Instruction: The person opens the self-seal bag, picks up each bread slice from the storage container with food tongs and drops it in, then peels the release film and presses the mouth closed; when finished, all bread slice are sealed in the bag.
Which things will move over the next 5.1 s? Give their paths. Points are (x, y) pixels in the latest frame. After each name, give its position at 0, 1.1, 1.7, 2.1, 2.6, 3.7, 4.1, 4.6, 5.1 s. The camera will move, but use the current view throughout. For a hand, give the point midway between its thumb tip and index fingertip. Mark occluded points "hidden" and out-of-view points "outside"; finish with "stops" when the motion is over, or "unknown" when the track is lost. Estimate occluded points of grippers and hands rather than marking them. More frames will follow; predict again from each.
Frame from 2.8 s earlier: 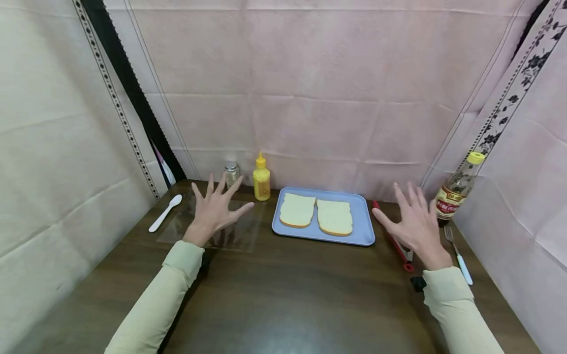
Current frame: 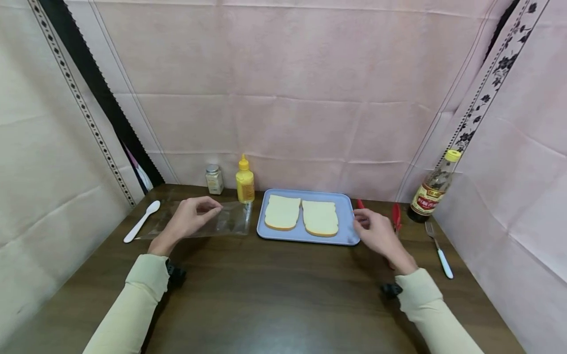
red food tongs: (384, 226) (386, 236) (350, 240) (335, 251) (341, 240) (345, 232) (324, 232) (297, 237) (285, 237)
white bread slice: (321, 218) (321, 218) (321, 218) (321, 218) (321, 216) (320, 205) (288, 209) (257, 221) (244, 225)
right hand: (350, 217) (384, 236) (347, 233) (333, 245) (343, 240) (346, 228) (322, 225) (296, 231) (284, 231)

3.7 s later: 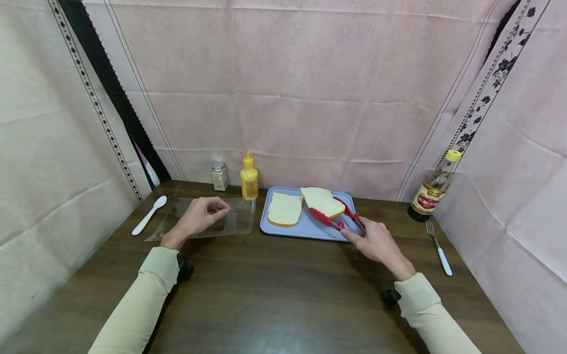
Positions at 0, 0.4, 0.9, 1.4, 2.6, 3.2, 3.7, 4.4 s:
red food tongs: (346, 224) (325, 223) (300, 226) (289, 227) (264, 225) (259, 226) (257, 226) (250, 224)
white bread slice: (322, 203) (291, 205) (261, 217) (248, 220) (232, 218) (229, 221) (227, 222) (220, 219)
right hand: (347, 225) (324, 222) (298, 226) (286, 226) (265, 226) (260, 226) (258, 226) (252, 223)

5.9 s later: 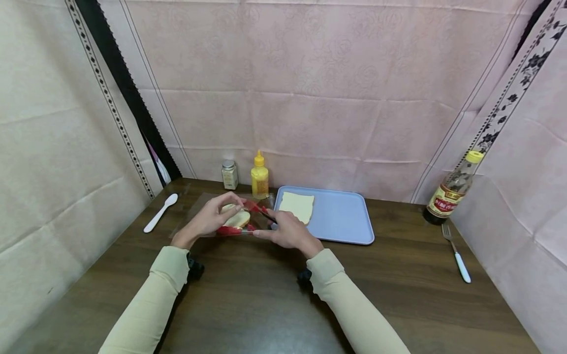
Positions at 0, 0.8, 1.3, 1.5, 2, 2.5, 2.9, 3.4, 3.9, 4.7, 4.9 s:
red food tongs: (255, 220) (263, 219) (267, 219) (273, 221) (305, 224) (314, 221) (329, 225) (335, 225) (336, 222) (337, 220) (332, 220)
right hand: (256, 223) (263, 221) (264, 220) (272, 223) (304, 224) (313, 222) (332, 225) (334, 228) (335, 226) stops

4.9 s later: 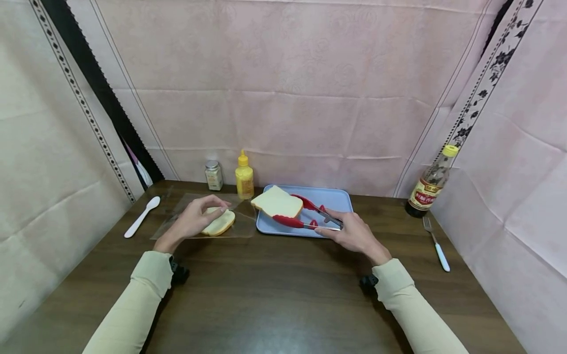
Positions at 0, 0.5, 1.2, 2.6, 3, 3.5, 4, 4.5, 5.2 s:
red food tongs: (317, 217) (313, 220) (302, 217) (269, 220) (257, 219) (246, 221) (241, 221) (246, 222) (248, 219)
white bread slice: (215, 221) (214, 221) (207, 220) (203, 226) (204, 228) (203, 230) (202, 232) (204, 232) (206, 233)
white bread slice: (277, 204) (266, 210) (254, 208) (226, 215) (219, 215) (211, 216) (208, 218) stops
left hand: (225, 209) (224, 209) (213, 205) (217, 206) (219, 204) (220, 205) (219, 207) (219, 213) (218, 204)
right hand: (319, 219) (314, 223) (301, 221) (270, 221) (257, 221) (246, 223) (242, 223) (246, 225) (247, 223)

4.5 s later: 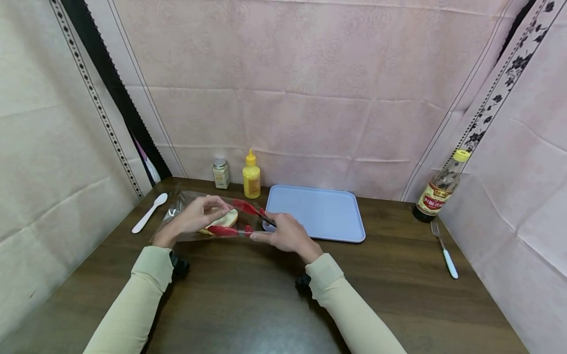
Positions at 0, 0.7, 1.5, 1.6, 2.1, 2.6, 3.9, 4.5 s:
red food tongs: (253, 221) (256, 219) (321, 224) (338, 223) (398, 223) (400, 228) (394, 231) (394, 231)
white bread slice: (211, 231) (213, 232) (217, 232) (217, 233) (218, 232) (218, 232) (221, 232) (225, 230)
white bread slice: (217, 217) (215, 219) (218, 222) (218, 222) (219, 223) (218, 222) (206, 215) (206, 215)
left hand: (226, 212) (225, 203) (226, 208) (226, 209) (227, 210) (226, 207) (252, 199) (250, 205)
right hand: (252, 225) (254, 222) (321, 226) (338, 224) (394, 229) (398, 226) (255, 209) (252, 207)

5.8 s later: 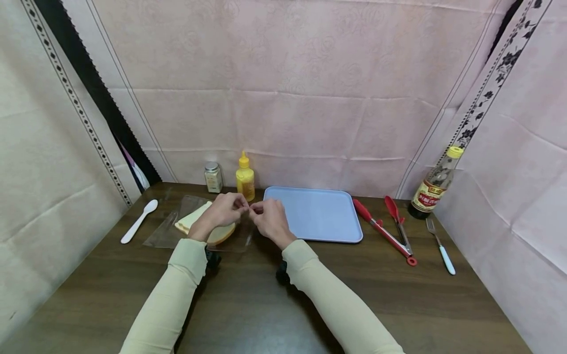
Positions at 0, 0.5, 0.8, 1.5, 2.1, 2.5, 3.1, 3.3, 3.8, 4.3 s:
clear self-seal plastic bag: (201, 223) (199, 224) (199, 224) (200, 225) (200, 224) (202, 223) (202, 222) (202, 222) (208, 220) (207, 212)
white bread slice: (202, 220) (202, 225) (203, 225) (204, 227) (205, 227) (207, 226) (207, 225) (208, 225) (216, 224) (213, 217)
thin clear release film strip: hidden hidden hidden (242, 220) (256, 228) (273, 243) (295, 257) (299, 258) (298, 257) (284, 258)
left hand: (244, 209) (241, 206) (242, 206) (238, 204) (233, 204) (234, 206) (235, 207) (236, 203) (234, 199) (229, 182)
right hand: (246, 210) (244, 210) (243, 207) (246, 212) (266, 226) (292, 245) (325, 261) (331, 262) (328, 253) (262, 243)

